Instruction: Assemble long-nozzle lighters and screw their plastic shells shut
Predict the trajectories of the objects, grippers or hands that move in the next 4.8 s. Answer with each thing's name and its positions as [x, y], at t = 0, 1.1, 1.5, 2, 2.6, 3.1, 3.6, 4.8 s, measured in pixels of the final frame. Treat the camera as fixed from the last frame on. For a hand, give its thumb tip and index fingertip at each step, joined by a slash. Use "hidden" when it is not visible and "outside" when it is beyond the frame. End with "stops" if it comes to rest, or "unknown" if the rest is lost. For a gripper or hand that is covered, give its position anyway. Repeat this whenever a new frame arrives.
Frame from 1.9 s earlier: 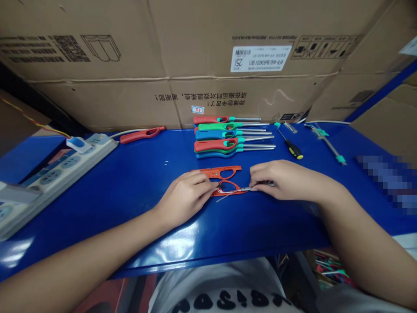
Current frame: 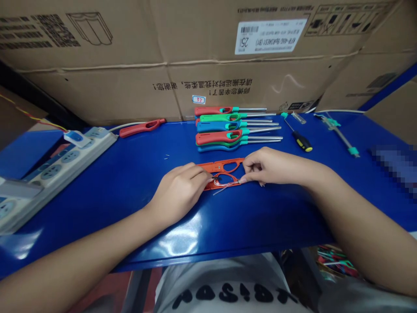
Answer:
left hand: [210, 181]/[209, 180] [209, 191]/[212, 182] [211, 191]/[212, 186] [213, 192]/[213, 189] [213, 192]/[213, 187] [213, 192]/[213, 187] [212, 193]/[211, 188] [207, 192]/[217, 182]
right hand: [240, 183]/[255, 180] [221, 183]/[219, 181] [226, 180]/[222, 182] [230, 180]/[224, 182] [227, 180]/[226, 183] [226, 179]/[227, 183] [224, 180]/[224, 186] [234, 192]/[226, 191]

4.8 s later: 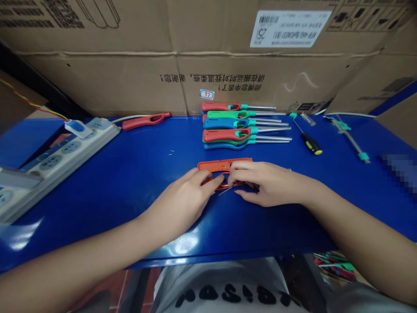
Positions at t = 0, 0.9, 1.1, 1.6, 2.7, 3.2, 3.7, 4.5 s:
left hand: [213, 191]/[224, 182] [211, 191]/[220, 189] [211, 191]/[221, 188] [212, 191]/[222, 189] [210, 194]/[220, 187] [211, 196]/[221, 186] [211, 197]/[223, 188] [209, 199]/[219, 190]
right hand: [241, 192]/[233, 191] [239, 188]/[235, 186] [239, 188]/[234, 186] [237, 189]/[233, 187] [236, 185]/[231, 188] [237, 187]/[229, 189] stops

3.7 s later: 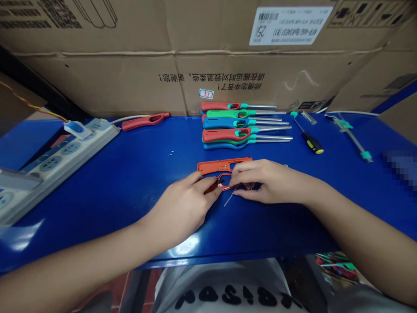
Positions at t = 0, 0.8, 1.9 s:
left hand: [211, 197]/[223, 188] [209, 200]/[219, 191] [206, 206]/[220, 189]

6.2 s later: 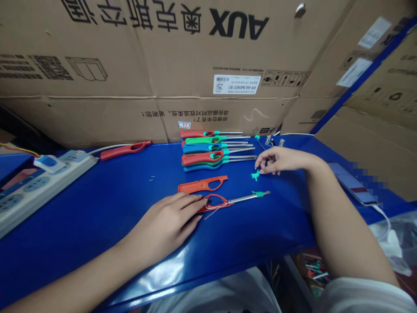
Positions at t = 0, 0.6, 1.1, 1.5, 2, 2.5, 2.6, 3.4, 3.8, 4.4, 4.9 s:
red lighter shell half with metal nozzle and wires: [213, 203] [210, 206] [206, 207] [205, 206] [206, 206] [204, 206] [204, 206] [203, 206] [200, 206] [197, 208] [196, 209]
small green plastic trigger: [255, 175] [244, 180] [218, 194] [215, 202] [216, 203] [215, 202] [214, 201] [213, 201] [206, 202] [203, 204] [202, 204]
left hand: [199, 216]/[208, 205] [196, 217]/[206, 205] [196, 215]/[203, 209] [198, 216]/[202, 210] [197, 214]/[202, 209] [196, 214]/[201, 209] [198, 214]/[202, 209] [197, 213]/[201, 208] stops
right hand: [258, 175]/[257, 172] [248, 187]/[251, 183] [226, 196]/[226, 199] [225, 203]/[222, 201] [229, 203]/[235, 203] [226, 203]/[227, 199] [221, 202]/[223, 200] [222, 203]/[224, 197] [215, 203]/[216, 205] [212, 204]/[214, 208] [212, 207]/[214, 213]

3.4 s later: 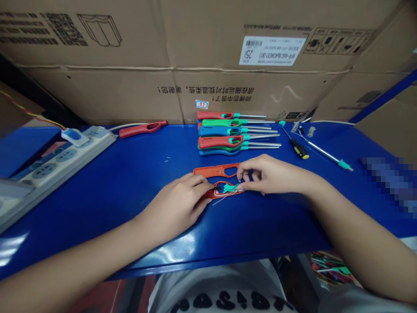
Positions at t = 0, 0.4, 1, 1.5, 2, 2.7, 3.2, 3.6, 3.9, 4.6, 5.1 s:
red lighter shell half with metal nozzle and wires: [218, 191] [215, 191] [212, 192] [211, 193] [210, 196] [212, 193] [215, 187] [216, 191] [217, 189] [221, 188] [221, 189]
small green plastic trigger: [229, 188] [222, 187] [218, 189] [217, 189] [218, 193] [219, 194] [222, 187] [222, 191] [222, 189] [224, 187] [226, 189]
left hand: [212, 198]/[216, 193] [213, 198]/[215, 193] [211, 197]/[214, 191] [212, 198]/[214, 191] [215, 203]/[217, 194] [213, 198]/[210, 198] [214, 192]/[215, 188] [212, 193]/[213, 198] [212, 189]/[217, 192] [214, 201]/[223, 183] [214, 199]/[226, 196]
right hand: [239, 191]/[241, 185] [232, 189]/[232, 191] [228, 190]/[230, 195] [228, 193]/[229, 199] [226, 196]/[226, 193] [235, 192]/[222, 185] [242, 185]/[240, 186] [243, 189]/[242, 190] [241, 191]/[243, 194] [242, 190]/[240, 186] [244, 190]/[238, 194]

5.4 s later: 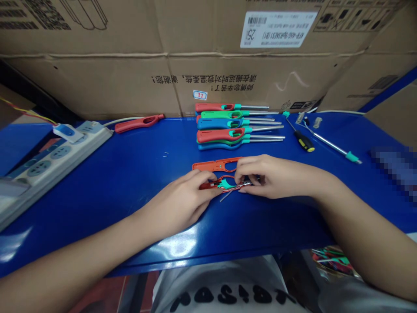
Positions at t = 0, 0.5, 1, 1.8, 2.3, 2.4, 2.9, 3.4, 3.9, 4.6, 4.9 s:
red lighter shell half with metal nozzle and wires: [220, 184] [220, 185] [223, 183] [228, 182] [229, 184] [227, 186] [218, 189] stops
small clear gas tank with valve: [317, 123] [317, 123] [317, 123] [319, 121] [323, 110] [325, 106] [220, 161] [211, 169] [213, 173] [208, 175] [210, 176]
left hand: [215, 196]/[231, 190] [214, 197]/[227, 192] [212, 198]/[223, 191] [214, 194]/[223, 190] [216, 193]/[226, 185] [218, 192]/[227, 179] [218, 172]/[220, 161] [211, 164]/[211, 168] [210, 168]/[210, 180] [214, 175]/[210, 174] [220, 176]/[213, 176]
right hand: [246, 189]/[239, 190] [241, 186]/[239, 191] [245, 189]/[240, 192] [318, 127]/[316, 123] unknown

